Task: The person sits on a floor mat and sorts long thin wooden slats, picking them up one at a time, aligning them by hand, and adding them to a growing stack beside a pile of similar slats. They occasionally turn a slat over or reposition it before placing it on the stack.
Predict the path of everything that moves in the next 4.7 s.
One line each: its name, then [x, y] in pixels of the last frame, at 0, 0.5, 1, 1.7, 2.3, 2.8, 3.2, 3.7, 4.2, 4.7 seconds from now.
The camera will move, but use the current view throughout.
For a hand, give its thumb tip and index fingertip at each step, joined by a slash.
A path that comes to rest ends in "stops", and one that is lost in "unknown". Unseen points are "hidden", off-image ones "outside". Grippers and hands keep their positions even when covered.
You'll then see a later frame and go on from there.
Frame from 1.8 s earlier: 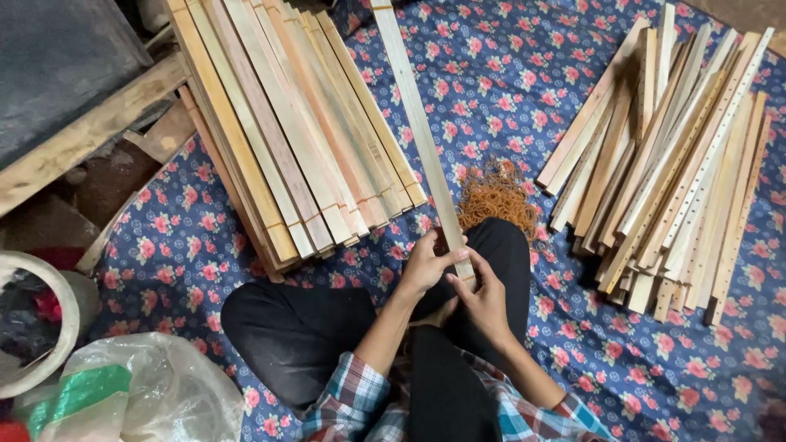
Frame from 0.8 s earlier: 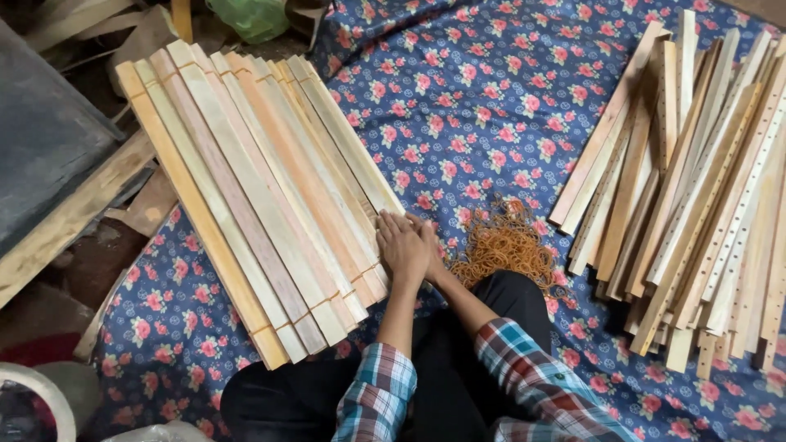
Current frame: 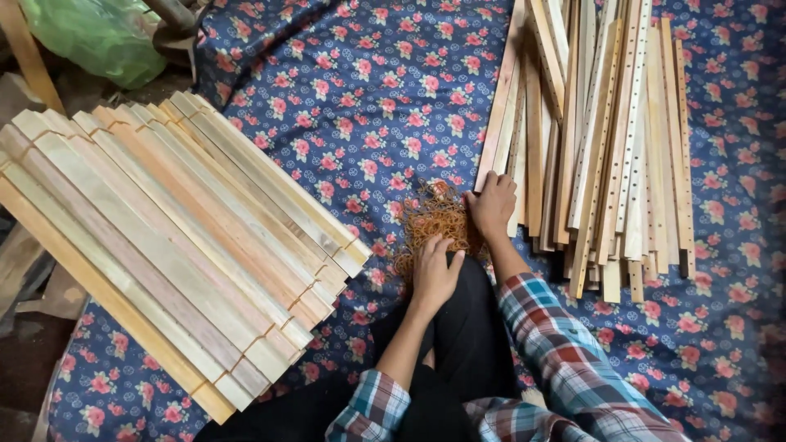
pink wooden slat: [501, 93] [503, 86] [476, 153] [457, 175] [433, 237] [356, 397] outside stops
pale cream wooden slat: [508, 117] [508, 117] [508, 117] [507, 115] [440, 223] [357, 369] [316, 429] stops
left hand: [463, 251]/[453, 242] [482, 189]/[476, 189] [466, 195]/[472, 199] [449, 213]/[453, 217] [430, 301]/[420, 276] outside [389, 363]/[349, 329] [388, 350]/[372, 322] [385, 352]/[371, 323] [383, 353]/[371, 323]
right hand: [465, 194]/[490, 175] [478, 189]/[488, 193] [503, 201]/[504, 208] [483, 207]/[497, 216] [462, 237]/[465, 223] [411, 280]/[412, 260] [384, 309]/[405, 288] stops

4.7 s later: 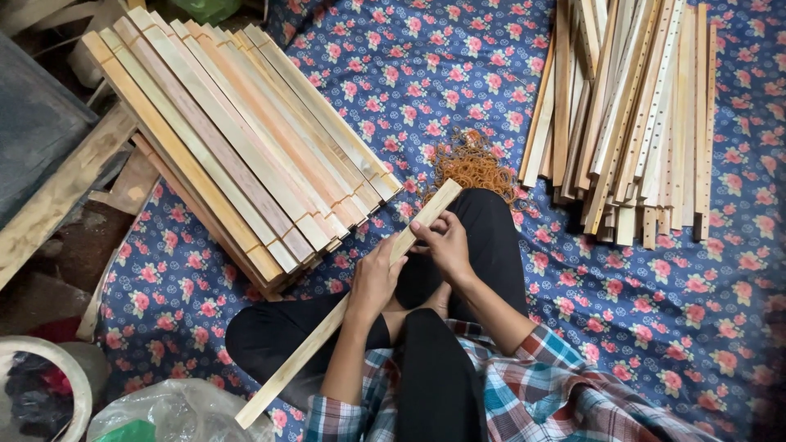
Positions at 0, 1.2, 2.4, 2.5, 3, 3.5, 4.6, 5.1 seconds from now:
pink wooden slat: [350, 306] [339, 314] [330, 320] [329, 321] [323, 319] [339, 338] [231, 198] [313, 182]
pale cream wooden slat: [348, 303] [338, 310] [326, 318] [325, 319] [318, 318] [336, 336] [227, 199] [314, 182]
orange rubber band: hidden [448, 202] [437, 197] [440, 196] [405, 213] [406, 221] hidden [395, 287]
left hand: [406, 260]/[398, 234] [428, 218]/[427, 228] [414, 224]/[414, 223] [412, 226]/[413, 225] [401, 212]/[399, 203] [404, 226]/[405, 216] [397, 304]/[398, 255] [327, 166]/[315, 156]
right hand: [413, 224]/[430, 214] [455, 205]/[450, 198] [447, 205]/[441, 182] [449, 194]/[453, 167] [409, 243]/[412, 227] [442, 221]/[441, 194] [397, 299]/[400, 301] [398, 293]/[392, 294]

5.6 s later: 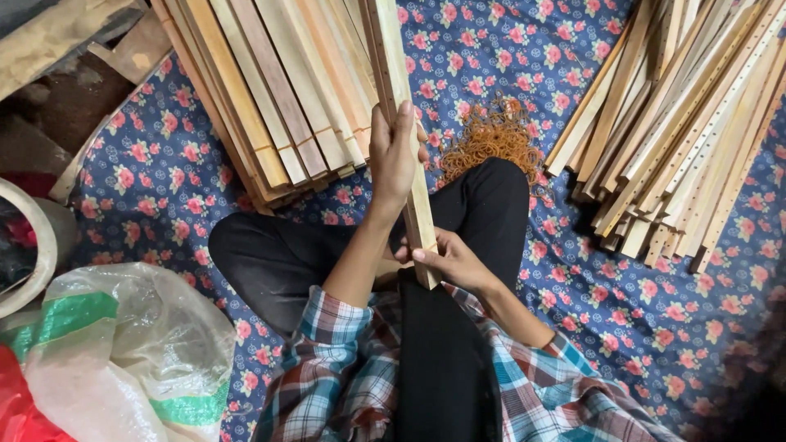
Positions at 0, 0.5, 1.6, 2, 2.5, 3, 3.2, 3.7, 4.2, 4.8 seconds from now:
pink wooden slat: [388, 110] [390, 96] [409, 212] [383, 231] [368, 248] [356, 253] [357, 249] [369, 247] [366, 265] [349, 270]
pale cream wooden slat: [400, 110] [409, 95] hidden hidden hidden hidden hidden hidden hidden hidden
orange rubber band: [425, 249] [391, 262] [290, 299] [274, 309] [256, 309] [245, 314] [247, 320] [250, 321] [245, 335] [271, 377]
orange rubber band: hidden hidden hidden hidden hidden [505, 133] [475, 178] [490, 188] [484, 187] [440, 204]
left hand: [406, 105]/[410, 112] [417, 131]/[401, 111] [396, 249]/[376, 221] [484, 158]/[474, 159] [472, 183]/[467, 187] [454, 192]/[450, 194] [450, 180]/[448, 185] [461, 190]/[463, 184] [462, 215]/[464, 209] [414, 163]/[419, 151]
right hand: [413, 252]/[407, 246] [445, 225]/[426, 192] [488, 155]/[488, 143] [467, 177]/[467, 165] [497, 120]/[498, 113] [493, 134]/[494, 134] [464, 179]/[463, 178] [499, 182]/[505, 160] [480, 200]/[474, 143] [454, 235]/[455, 249]

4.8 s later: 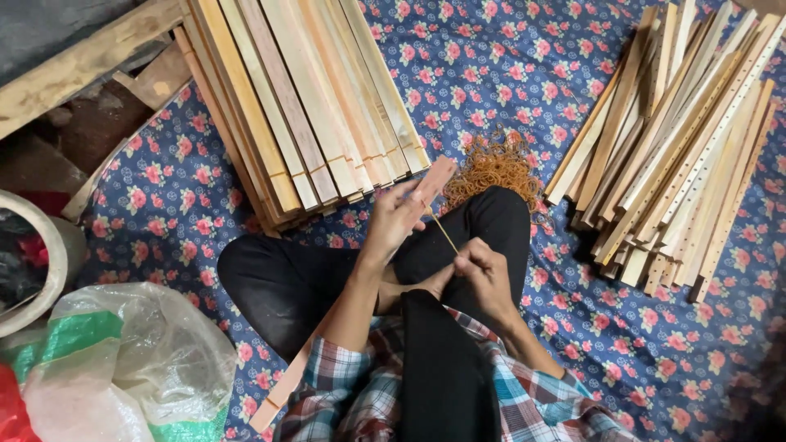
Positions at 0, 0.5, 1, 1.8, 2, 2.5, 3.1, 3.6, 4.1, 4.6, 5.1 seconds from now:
pink wooden slat: [352, 295] [373, 307] [308, 311] [316, 132] [392, 119] [462, 127] [447, 111] [418, 75] [369, 60] [374, 63] [355, 81]
orange rubber band: [273, 403] [283, 408] [180, 367] hidden hidden hidden hidden outside outside outside hidden
orange rubber band: [442, 231] [453, 223] [449, 255] [446, 271] [456, 263] [452, 271] hidden hidden hidden hidden hidden
left hand: [418, 191]/[423, 180] [445, 228]/[448, 214] [444, 259]/[450, 248] [458, 248]/[461, 206] [450, 171]/[385, 136] [470, 226]/[456, 206] [464, 224]/[451, 203] [455, 179]/[436, 164] [440, 137]/[406, 120] [435, 136]/[408, 118] [506, 176]/[500, 166]
right hand: [456, 261]/[457, 275] [484, 210]/[484, 192] [461, 248]/[457, 228] [439, 274]/[442, 276] [448, 267]/[439, 254] [444, 260]/[438, 270] [449, 271]/[435, 251] [429, 215]/[446, 183] [406, 144]/[407, 130] [397, 140]/[396, 127] [510, 183]/[509, 176]

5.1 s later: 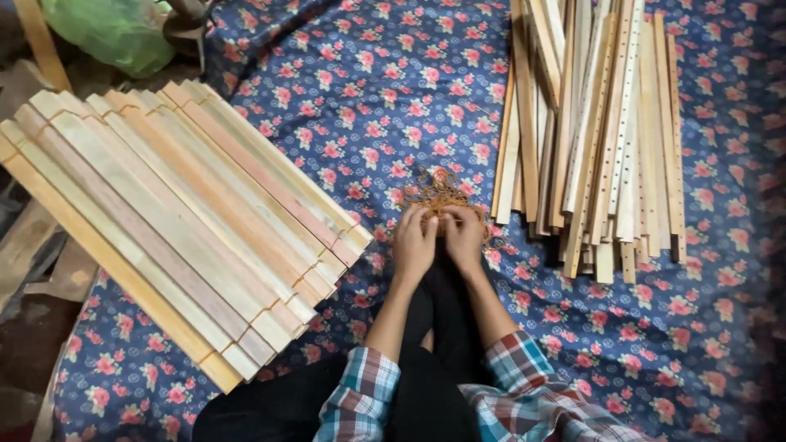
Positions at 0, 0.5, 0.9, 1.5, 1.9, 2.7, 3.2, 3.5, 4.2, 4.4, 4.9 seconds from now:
whitish wooden slat with holes: [511, 145] [515, 140] [500, 157] [458, 179] [448, 182] [447, 181] [441, 193] [427, 206] [359, 350] [367, 351] hidden
orange-brown wooden slat: [526, 123] [526, 123] [526, 123] [512, 113] [489, 138] [492, 127] [450, 183] [434, 205] [363, 360] [370, 357] [368, 350]
left hand: [435, 221]/[427, 211] [509, 214]/[501, 211] [500, 201]/[499, 199] [460, 220]/[465, 219] [452, 222]/[452, 220] [449, 222]/[448, 222] [461, 226]/[454, 221] [432, 273]/[423, 258] [360, 391]/[331, 348] [407, 335]/[380, 307] [401, 322]/[383, 299]
right hand: [446, 218]/[442, 211] [497, 213]/[512, 201] [488, 252]/[487, 241] [493, 198]/[501, 199] [471, 228]/[479, 229] [464, 215]/[471, 222] [445, 276]/[446, 283] [452, 250]/[453, 263] [410, 268]/[412, 261] [412, 264]/[421, 259] [427, 262]/[423, 245]

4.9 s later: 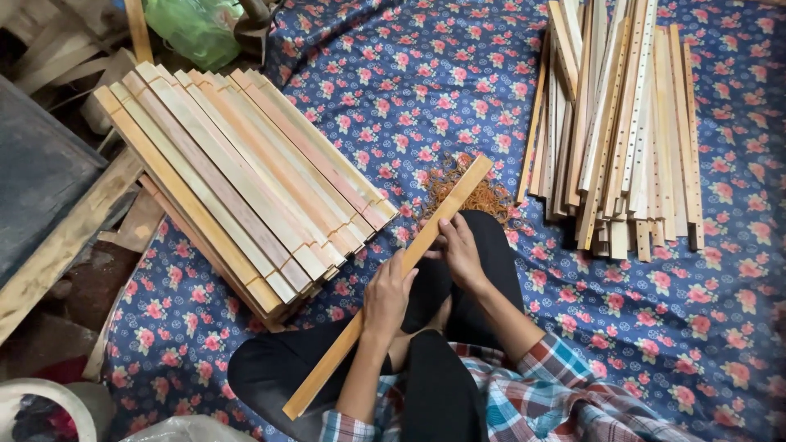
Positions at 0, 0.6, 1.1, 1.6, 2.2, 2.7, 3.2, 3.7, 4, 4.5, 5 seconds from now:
orange-brown wooden slat: [388, 287] [383, 295] [361, 324] [366, 321] [366, 317] [369, 305] [347, 322] [344, 336] [343, 342] [330, 342] [343, 353]
orange rubber band: hidden hidden hidden hidden hidden hidden [444, 222] [435, 229] [429, 221] [408, 252] [412, 243]
left hand: [418, 272]/[403, 251] [411, 278]/[398, 259] [381, 316]/[368, 293] [383, 316]/[371, 291] [437, 236]/[435, 242] [432, 242]/[432, 249] [424, 235]/[423, 237] [416, 236]/[417, 236] [421, 247]/[421, 244] [387, 224]/[388, 222] [407, 248]/[408, 243]
right hand: [443, 219]/[440, 209] [449, 217]/[443, 210] [449, 208]/[446, 192] [450, 208]/[450, 193] [447, 212]/[447, 194] [470, 177]/[473, 176] [442, 219]/[442, 219] [449, 223]/[449, 214] [430, 222]/[425, 198] [419, 277]/[421, 279] [436, 237]/[434, 207]

